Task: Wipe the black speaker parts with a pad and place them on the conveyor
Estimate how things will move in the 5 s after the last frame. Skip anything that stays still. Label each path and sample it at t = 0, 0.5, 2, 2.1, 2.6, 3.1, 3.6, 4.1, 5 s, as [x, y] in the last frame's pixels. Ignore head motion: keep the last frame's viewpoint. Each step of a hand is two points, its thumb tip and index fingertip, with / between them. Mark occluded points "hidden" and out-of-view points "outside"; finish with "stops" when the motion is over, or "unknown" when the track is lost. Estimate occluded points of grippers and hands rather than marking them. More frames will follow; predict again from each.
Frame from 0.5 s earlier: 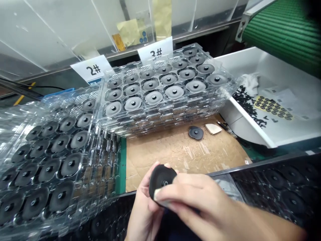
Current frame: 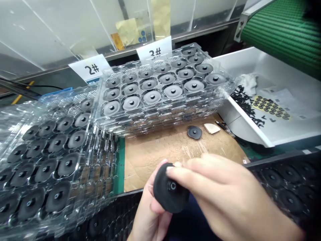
black oval speaker part: [166, 183] [172, 181] [150, 179] [150, 172] [145, 174] [149, 175] [149, 180] [158, 182] [149, 168]
cream triangular wiping pad: [171, 171] [166, 151] hidden [156, 160] [172, 159] [136, 187] [176, 155] [173, 159] [178, 166]
right hand: [179, 191]/[167, 189] [174, 155]/[165, 155] [153, 168]/[139, 170] [162, 160]/[150, 161] [171, 161]/[164, 154] [151, 196]/[136, 195] [176, 155]/[171, 150] [177, 166]/[167, 155] [179, 163]/[176, 162]

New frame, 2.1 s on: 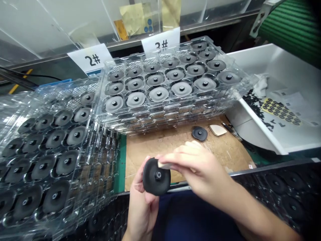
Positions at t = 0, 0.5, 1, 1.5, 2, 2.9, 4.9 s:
black oval speaker part: [157, 176] [152, 178] [155, 180] [156, 186] [167, 189] [156, 172] [173, 194]
cream triangular wiping pad: [165, 165] [180, 162] [144, 195] [184, 158] [184, 164] [183, 168] [188, 160]
left hand: [154, 190]/[147, 159] [141, 188]/[143, 160] [158, 190]/[155, 168] [137, 192]/[154, 165] [153, 198]/[163, 168] [144, 180]/[148, 158] [162, 196]/[171, 172]
right hand: [172, 165]/[158, 165] [179, 165]/[171, 156] [162, 208]/[145, 205] [184, 158]/[177, 151] [188, 172]/[179, 161] [184, 165]/[180, 164] [191, 167]/[181, 161]

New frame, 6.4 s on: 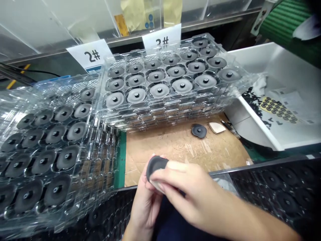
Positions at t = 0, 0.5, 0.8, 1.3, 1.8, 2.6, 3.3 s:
black oval speaker part: [157, 171] [166, 177] [167, 182] [169, 192] [163, 178] [150, 178] [167, 174]
cream triangular wiping pad: [157, 185] [176, 173] [177, 166] [177, 160] [186, 156] [164, 160] [165, 155]
left hand: [157, 174]/[157, 158] [158, 184]/[155, 156] unknown
right hand: [161, 183]/[148, 184] [181, 178]/[168, 178] [168, 196]/[156, 202] [180, 158]/[174, 155] [184, 161]/[177, 152] [169, 157]/[163, 157] [187, 169]/[181, 156]

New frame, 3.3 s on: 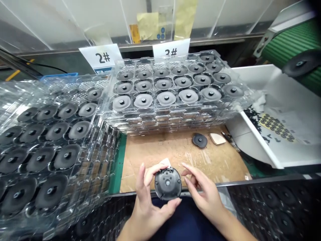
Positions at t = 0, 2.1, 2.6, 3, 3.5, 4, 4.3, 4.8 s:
black oval speaker part: [168, 183] [191, 59] stops
cream triangular wiping pad: [166, 163] [166, 163] [166, 163] [166, 163] [166, 163] [166, 163] [166, 163] [155, 157]
black oval speaker part: [301, 65] [286, 73] [251, 104] [221, 130] [179, 166] [154, 177] [135, 172] [141, 170]
left hand: [173, 199]/[141, 166] outside/[296, 64] [249, 103]/[234, 101] unknown

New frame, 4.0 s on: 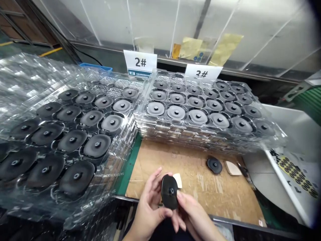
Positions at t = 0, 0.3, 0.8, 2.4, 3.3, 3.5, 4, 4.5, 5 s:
cream triangular wiping pad: [178, 180] [178, 180] [178, 171] [219, 187] [200, 190] [202, 199] [197, 185] [187, 179] [212, 209]
black oval speaker part: [170, 191] [153, 180] [161, 180] [207, 230] [194, 200] [191, 203] [181, 189] [187, 192] [194, 195]
left hand: [170, 215]/[159, 170] [144, 187]/[150, 169] [156, 186]/[158, 167] [226, 225]/[228, 212] [204, 209]/[200, 186] [197, 208]/[195, 184] [178, 190]/[177, 173] [191, 197]/[183, 175] [201, 198]/[192, 174]
right hand: [177, 190]/[166, 209] [180, 183]/[178, 174] [177, 179]/[172, 170] [235, 195]/[224, 191] [228, 206]/[213, 199] [220, 203]/[208, 193] [200, 185]/[193, 182] [207, 197]/[192, 183] [219, 211]/[208, 204]

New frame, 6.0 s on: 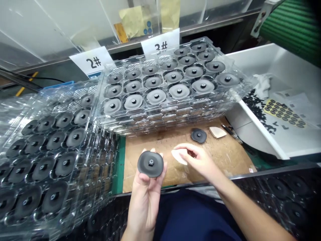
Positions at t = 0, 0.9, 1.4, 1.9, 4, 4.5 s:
cream triangular wiping pad: [180, 156] [150, 187] [182, 176] [157, 194] hidden [157, 180]
black oval speaker part: [150, 164] [147, 174] [145, 171] [154, 179] [155, 187] [158, 193]
left hand: [141, 172]/[145, 152] [145, 181]/[144, 158] [145, 182]/[142, 156] [152, 190]/[151, 160] [155, 192]/[157, 166] [160, 191]/[164, 175]
right hand: [180, 152]/[174, 151] [153, 189]/[139, 186] [181, 177]/[172, 168] [167, 193]/[154, 191] [177, 169]/[170, 165] [163, 185]/[147, 190]

